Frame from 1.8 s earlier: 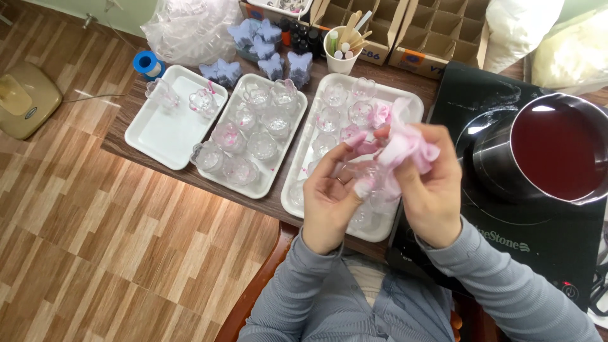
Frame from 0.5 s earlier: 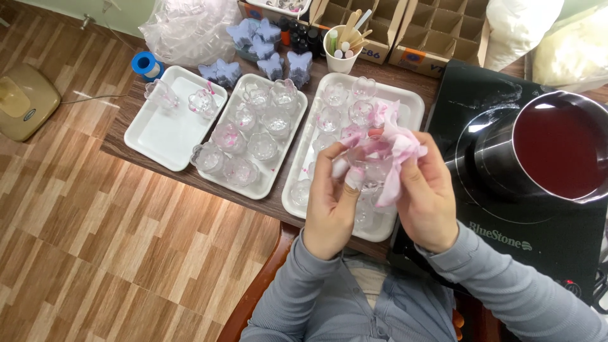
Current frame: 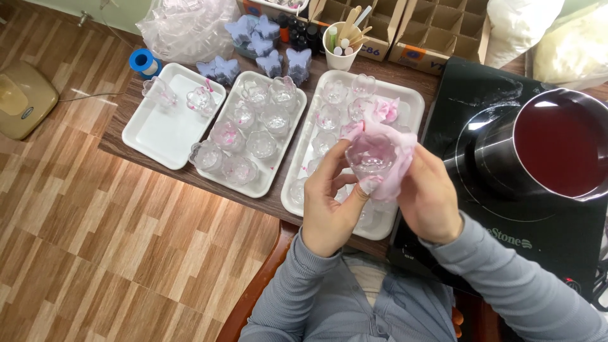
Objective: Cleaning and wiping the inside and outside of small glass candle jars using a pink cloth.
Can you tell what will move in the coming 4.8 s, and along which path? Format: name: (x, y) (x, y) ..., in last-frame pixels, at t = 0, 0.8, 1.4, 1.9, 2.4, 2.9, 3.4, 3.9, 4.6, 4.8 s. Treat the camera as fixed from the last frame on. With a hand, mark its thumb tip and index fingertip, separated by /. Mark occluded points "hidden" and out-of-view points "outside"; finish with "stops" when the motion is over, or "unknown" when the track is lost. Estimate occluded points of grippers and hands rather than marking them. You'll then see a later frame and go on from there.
pink cloth: (391, 157) (400, 161) (392, 155) (407, 125) (385, 115) (330, 123) (276, 98) (267, 93) (176, 89) (175, 96)
small flower-shaped glass jar: (371, 159) (377, 162) (381, 168) (393, 140) (379, 136) (403, 141) stops
left hand: (375, 181)/(355, 135) (377, 184)/(361, 149) (370, 187)/(349, 148) (349, 158)/(341, 131) (322, 158)/(314, 131) (297, 157)/(287, 134) (270, 162)/(258, 139) (248, 150)/(234, 126) (179, 113)/(134, 84) (179, 110)/(138, 81)
right hand: (410, 152)/(380, 133) (414, 144)/(373, 127) (382, 157)/(387, 159) (398, 130)/(420, 130) (386, 130)/(399, 124) (327, 133)/(340, 123) (281, 109)/(290, 95) (271, 103)/(279, 92) (174, 96)/(188, 88) (179, 100)/(184, 93)

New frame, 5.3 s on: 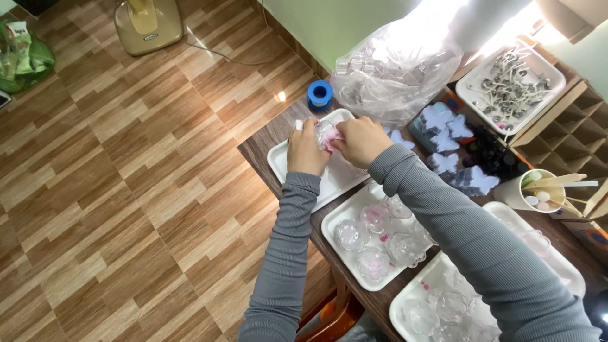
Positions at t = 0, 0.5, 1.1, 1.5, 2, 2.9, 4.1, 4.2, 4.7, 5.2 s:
pink cloth: (331, 139) (367, 155) outside outside outside outside outside outside outside outside
small flower-shaped glass jar: (324, 134) (351, 160) outside outside outside outside outside outside outside outside
left hand: (329, 146)/(316, 120) (364, 169)/(344, 143) outside/(489, 295) outside outside outside outside outside outside outside
right hand: (332, 143)/(342, 140) (364, 163)/(378, 159) outside outside outside outside outside outside outside outside

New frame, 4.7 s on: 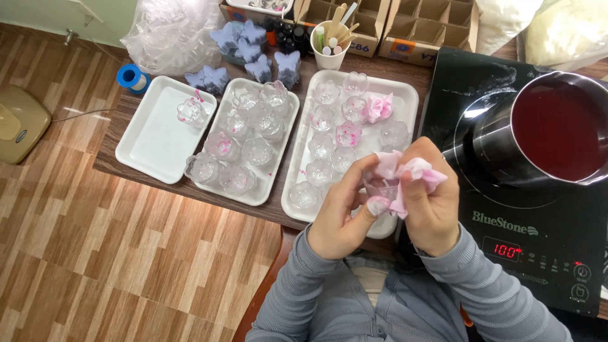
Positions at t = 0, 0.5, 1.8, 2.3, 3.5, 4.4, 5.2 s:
pink cloth: (410, 178) (413, 179) (410, 172) (397, 194) (418, 181) (427, 167) (421, 160)
small flower-shaped glass jar: (379, 182) (380, 183) (374, 182) (374, 181) (378, 178) (382, 176) (396, 182)
left hand: (386, 200)/(381, 154) (384, 202)/(379, 155) (366, 187)/(370, 151) (367, 184)/(371, 149) (373, 193)/(369, 153) (389, 192)/(381, 158) (406, 207)/(392, 158)
right hand: (410, 171)/(395, 174) (408, 178)/(395, 172) (415, 175)/(393, 148) (372, 193)/(374, 169) (392, 182)/(391, 153) (405, 165)/(396, 149) (447, 156)/(401, 142)

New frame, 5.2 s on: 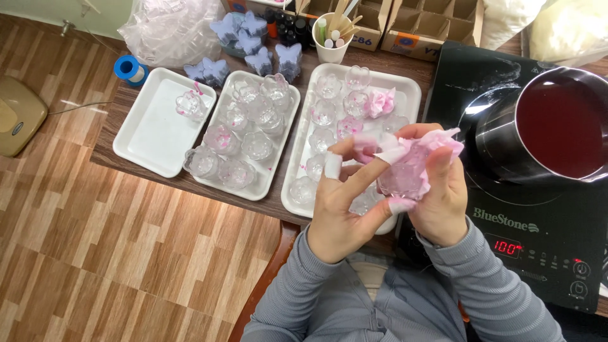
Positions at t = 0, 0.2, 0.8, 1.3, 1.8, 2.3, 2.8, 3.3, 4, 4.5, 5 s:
pink cloth: (425, 157) (422, 159) (417, 165) (414, 163) (415, 166) (414, 165) (410, 167) (415, 169) (411, 174) (429, 175) (420, 169)
small flower-shaped glass jar: (399, 179) (399, 180) (389, 180) (386, 176) (390, 179) (391, 174) (388, 173) (389, 177) (393, 178) (406, 182) (400, 179)
left hand: (410, 205)/(396, 155) (394, 200)/(391, 147) (376, 194)/(390, 149) (377, 186)/(382, 151) (387, 193)/(389, 151) (377, 189)/(381, 146) (384, 190)/(378, 150) (388, 192)/(379, 154) (394, 198)/(380, 156) stops
right hand: (452, 152)/(404, 138) (450, 152)/(404, 129) (402, 173)/(395, 140) (409, 160)/(387, 140) (416, 168)/(388, 136) (399, 177)/(393, 127) (383, 186)/(385, 127) (433, 157)/(392, 132) (430, 152)/(383, 139) (448, 155)/(413, 137) (447, 148)/(410, 135)

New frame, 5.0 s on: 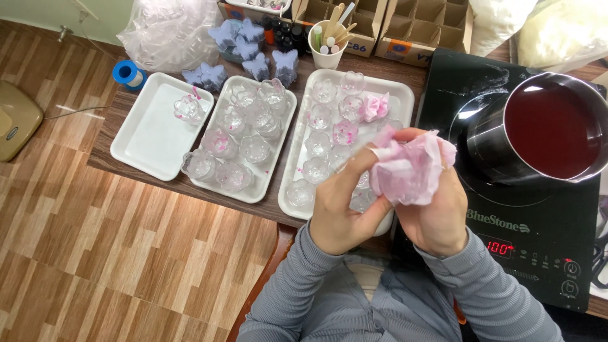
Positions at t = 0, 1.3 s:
pink cloth: (415, 168) (446, 163)
left hand: (395, 196)/(379, 151) (372, 171)/(373, 128)
right hand: (441, 147)/(406, 135) (444, 151)/(429, 145)

